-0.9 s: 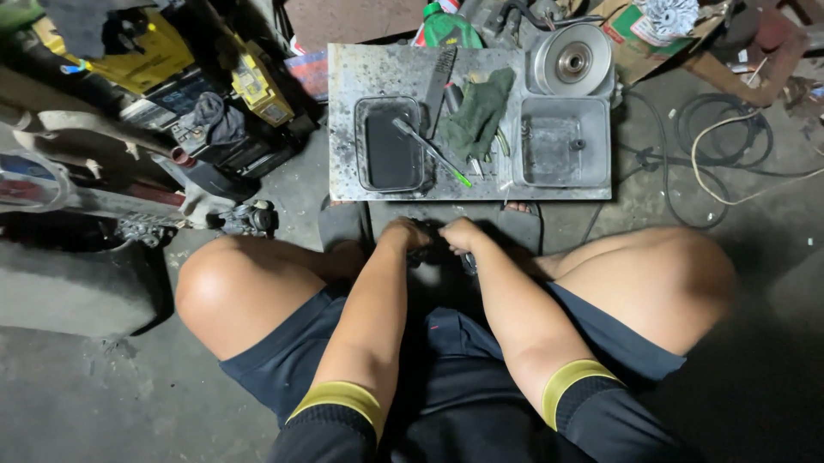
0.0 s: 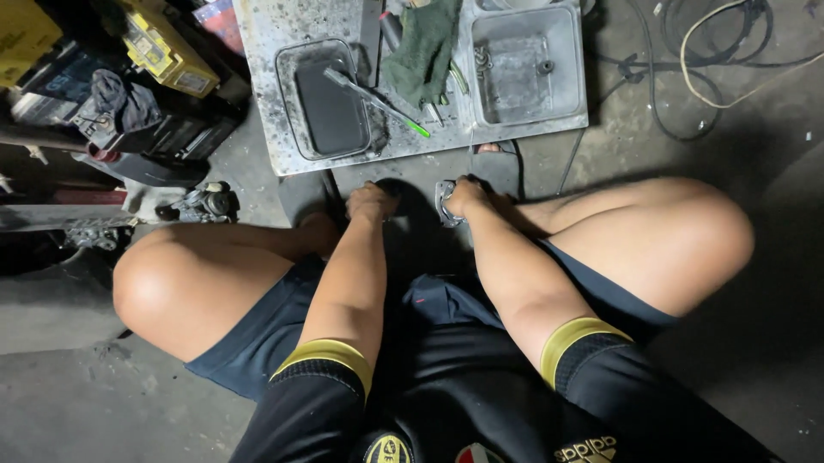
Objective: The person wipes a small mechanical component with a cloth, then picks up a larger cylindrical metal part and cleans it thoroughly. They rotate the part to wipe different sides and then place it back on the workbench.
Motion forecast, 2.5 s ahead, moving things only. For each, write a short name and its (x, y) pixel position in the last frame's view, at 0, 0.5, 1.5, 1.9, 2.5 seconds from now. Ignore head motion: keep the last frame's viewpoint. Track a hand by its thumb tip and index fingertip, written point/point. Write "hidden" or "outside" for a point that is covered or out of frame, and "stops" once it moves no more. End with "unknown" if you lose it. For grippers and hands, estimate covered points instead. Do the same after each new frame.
dark metal mechanical housing with bolt flange: (447, 203) (455, 190) (441, 148) (402, 58) (349, 23)
left hand: (396, 203)/(368, 196) (411, 198)/(389, 172) (409, 160)/(415, 182) (339, 13)/(417, 30) outside
right hand: (445, 199)/(461, 188) (450, 200)/(463, 186) (442, 115)/(453, 126) (397, 70)/outside (373, 114)/outside

